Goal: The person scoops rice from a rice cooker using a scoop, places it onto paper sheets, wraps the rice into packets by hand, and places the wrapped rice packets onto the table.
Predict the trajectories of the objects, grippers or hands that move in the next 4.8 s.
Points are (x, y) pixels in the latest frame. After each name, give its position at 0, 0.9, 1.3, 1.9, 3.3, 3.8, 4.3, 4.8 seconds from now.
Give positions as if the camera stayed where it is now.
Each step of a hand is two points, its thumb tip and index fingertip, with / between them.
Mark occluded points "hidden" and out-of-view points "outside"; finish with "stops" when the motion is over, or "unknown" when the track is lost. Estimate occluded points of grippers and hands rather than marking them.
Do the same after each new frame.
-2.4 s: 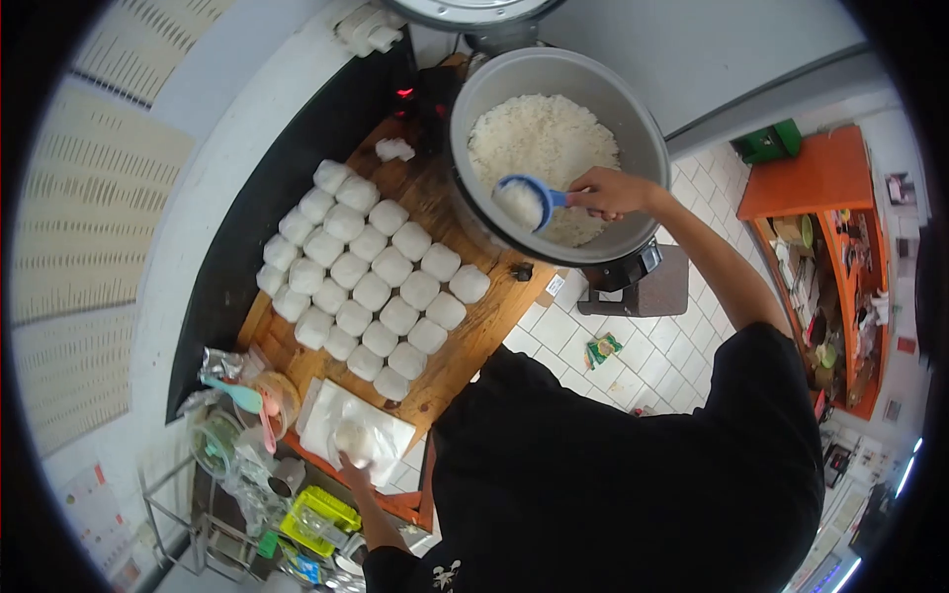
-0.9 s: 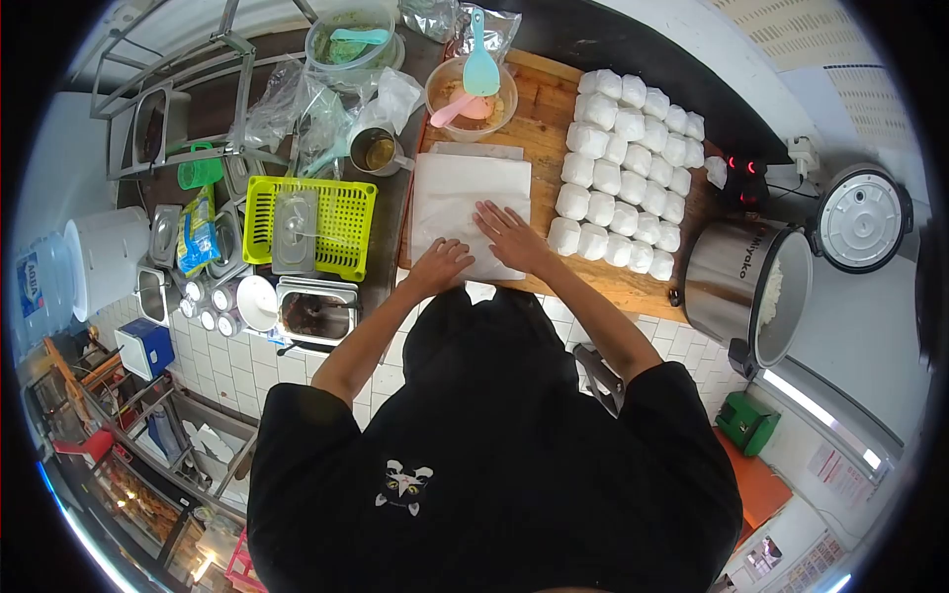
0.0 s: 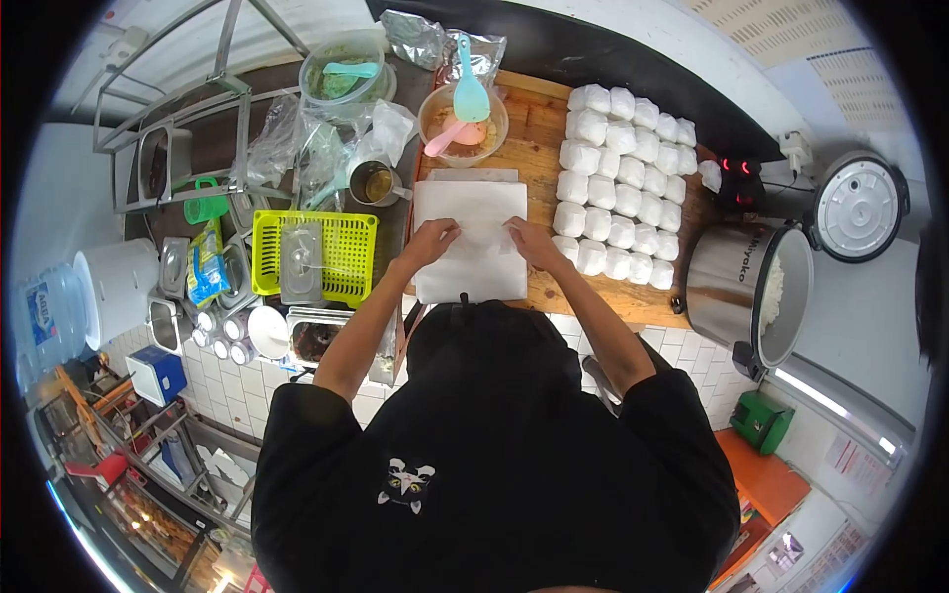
blue rice scoop: hidden hidden hidden hidden (762, 305) (762, 305) (762, 305) (747, 280)
white paper rice wrapper: (479, 237) (474, 235) (473, 242) (473, 230) (605, 213) (616, 164) stops
left hand: (459, 232)/(456, 232) (454, 227)/(448, 220) (448, 251)/(450, 244) (451, 236)/(455, 221) (636, 216)/(622, 200) (622, 158)/(601, 151) (646, 205)/(641, 196) (594, 221)/(586, 219)
right hand: (503, 239)/(505, 226) (495, 229)/(498, 222) (498, 247)/(497, 239) (494, 224)/(492, 217) (638, 223)/(628, 207) (631, 161)/(645, 163) (775, 302)/(775, 296) (751, 300)/(749, 302)

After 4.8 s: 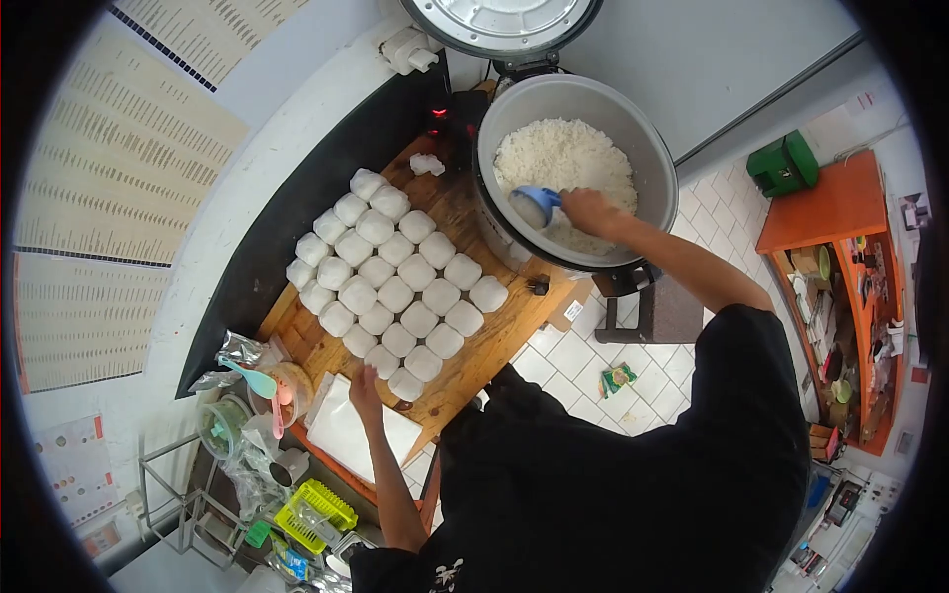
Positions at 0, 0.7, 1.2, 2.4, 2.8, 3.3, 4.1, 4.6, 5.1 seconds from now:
blue rice scoop: (535, 205) (543, 186) (356, 431) (581, 131) (536, 143) (544, 213) (556, 219) (550, 231) hidden
left hand: (368, 370)/(371, 367) (365, 449)/(355, 449) (388, 458)/(340, 457) (397, 440)/(364, 463) (397, 441)/(363, 463) (397, 440)/(362, 464) (395, 440)/(363, 464) (396, 438)/(363, 463) (380, 456)/(375, 459)
right hand: (566, 209)/(572, 207) (577, 212)/(575, 216) (370, 435)/(368, 427) (601, 142)/(603, 145) (565, 150)/(564, 149) (578, 211)/(581, 215) (594, 216)/(600, 222) (579, 227)/(584, 227) (490, 189)/(495, 192)

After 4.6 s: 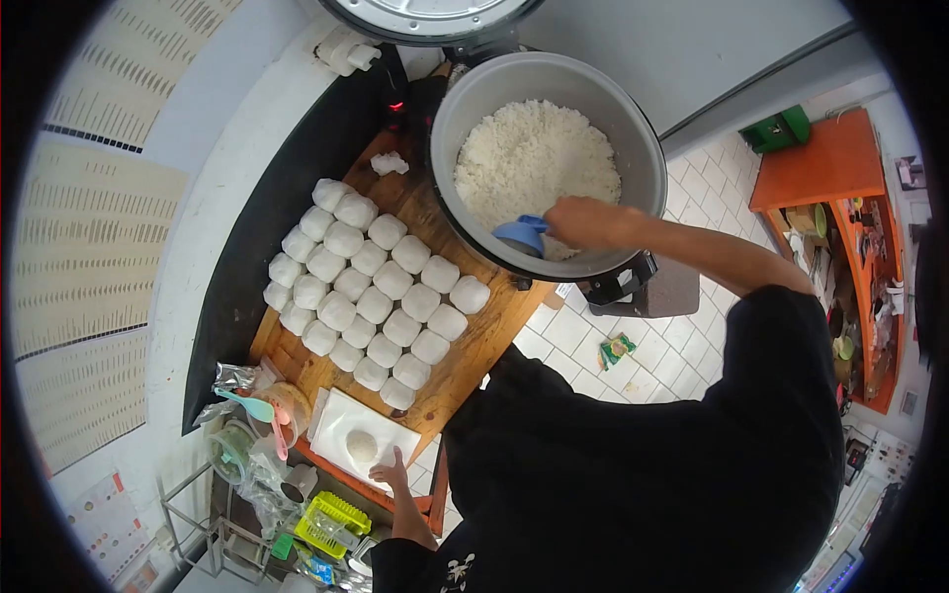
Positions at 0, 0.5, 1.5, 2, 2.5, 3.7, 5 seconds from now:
white paper rice wrapper: (363, 443) (357, 444) (355, 452) (362, 459) (367, 456) (363, 478) (370, 461)
left hand: (396, 443)/(369, 469) (382, 464)/(378, 466) (385, 481)/(393, 477) (374, 488)/(361, 491) (343, 450)/(335, 438) (379, 489)/(375, 486) (367, 470)/(361, 467)
right hand: (555, 228)/(561, 225) (444, 210)/(450, 212) (389, 452)/(391, 443) (393, 447)/(393, 431) (354, 413)/(350, 414) (393, 485)/(374, 468) (385, 443)/(379, 441)

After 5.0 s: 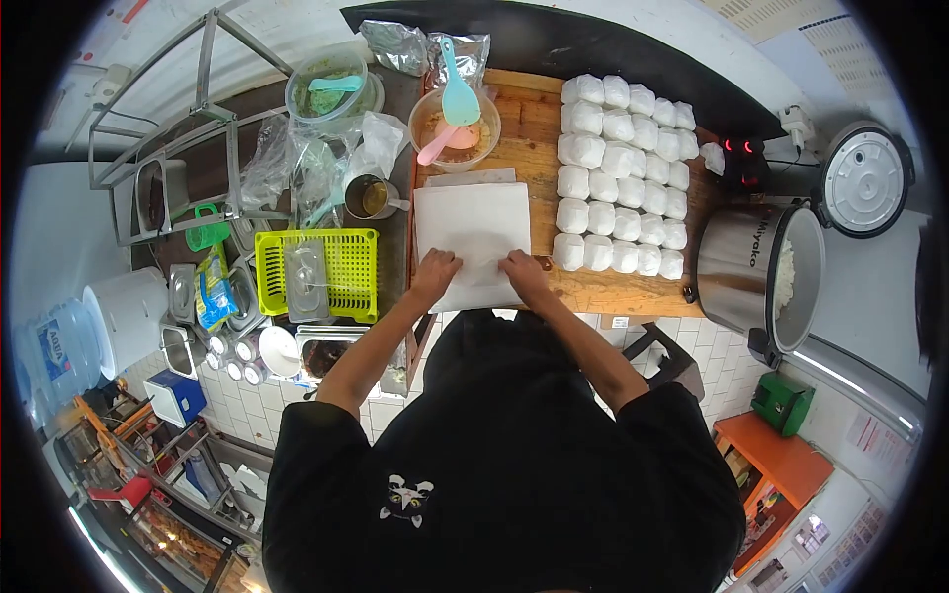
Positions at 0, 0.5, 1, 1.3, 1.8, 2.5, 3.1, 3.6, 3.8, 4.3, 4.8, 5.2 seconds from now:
blue rice scoop: hidden hidden hidden hidden hidden (766, 293) (766, 293) (761, 276) (798, 262) (557, 257) (470, 250) (702, 239)
white paper rice wrapper: (479, 268) (479, 256) (494, 274) (532, 244) (602, 222) (659, 174) (646, 164) stops
left hand: (455, 270)/(455, 262) (455, 276)/(451, 263) (473, 281)/(478, 267) (511, 248)/(512, 232) (635, 256)/(616, 211) (643, 210)/(630, 203) (734, 284)/(727, 298) (864, 369)/(860, 426) (841, 335)/(833, 383) (489, 295)/(443, 260) unknown
right hand: (504, 270)/(503, 263) (506, 266)/(503, 256) (516, 274)/(510, 261) (555, 246)/(554, 234) (635, 216)/(611, 204) (659, 178)/(674, 180) (797, 247)/(793, 243) (759, 287)/(756, 293) (798, 286)/(790, 284) (577, 285)/(565, 273) (511, 267)/(483, 247) (691, 273)/(712, 262)

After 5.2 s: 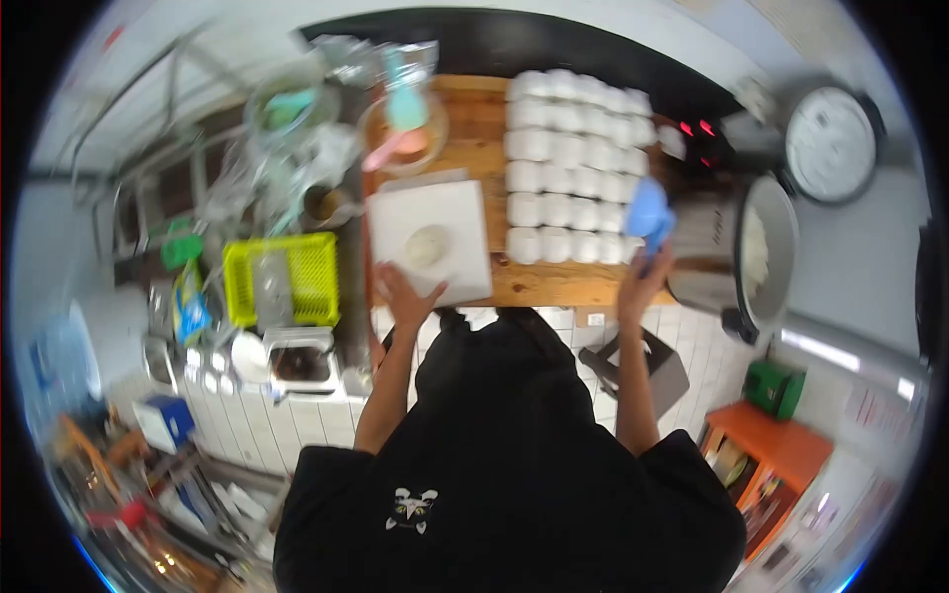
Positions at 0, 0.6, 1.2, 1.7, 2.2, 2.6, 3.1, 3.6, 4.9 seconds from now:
blue rice scoop: (649, 213) (766, 246) (733, 251) (736, 245) (737, 253) (738, 244) hidden hidden hidden
white paper rice wrapper: (430, 245) (414, 248) (406, 251) (409, 249) (410, 248) (418, 249) (426, 243) (430, 245) (432, 254)
left hand: (445, 287)/(388, 264) (450, 281)/(394, 274) (446, 281)/(388, 274) (450, 278)/(390, 274) (452, 278)/(391, 273) (441, 278)/(416, 274) (418, 277)/(408, 279) (400, 285)/(400, 282) (397, 227)/(402, 212)
right hand: (643, 250)/(666, 238) (763, 260)/(764, 264) (737, 274)/(735, 279) (740, 266)/(739, 271) (747, 271)/(745, 275) (755, 239)/(758, 241) (468, 301)/(476, 321) (467, 288)/(467, 295) (449, 211)/(440, 209)

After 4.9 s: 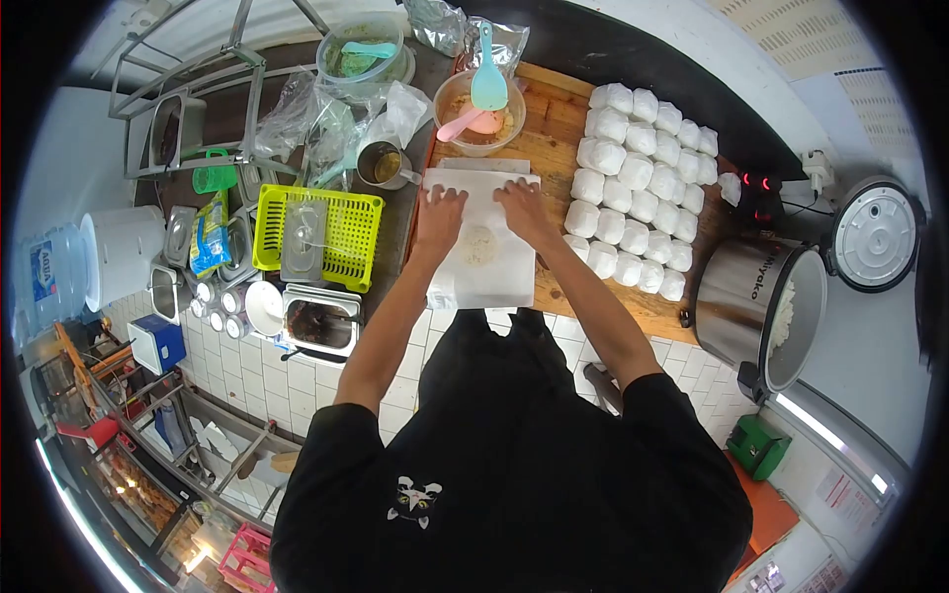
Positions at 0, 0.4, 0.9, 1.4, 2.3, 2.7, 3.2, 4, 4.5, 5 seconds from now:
white paper rice wrapper: (479, 242) (479, 262) (477, 262) (477, 263) (480, 253) (479, 243) (537, 234) (653, 239) (685, 193) (784, 241)
left hand: (453, 207)/(462, 193) (461, 283)/(461, 274) (468, 274)/(468, 268) (453, 250)/(447, 244) (451, 268)/(453, 259) (461, 250)/(464, 234) (521, 233)/(515, 224) (669, 247)/(653, 226) (631, 234)/(618, 235) (614, 271)/(599, 270)
right hand: (511, 203)/(501, 199) (502, 260)/(481, 239) (483, 293)/(483, 259) (502, 246)/(506, 237) (510, 261)/(506, 250) (499, 239)/(493, 229) (557, 239)/(560, 220) (687, 242)/(679, 218) (684, 187)/(697, 195) (796, 267)/(796, 263)

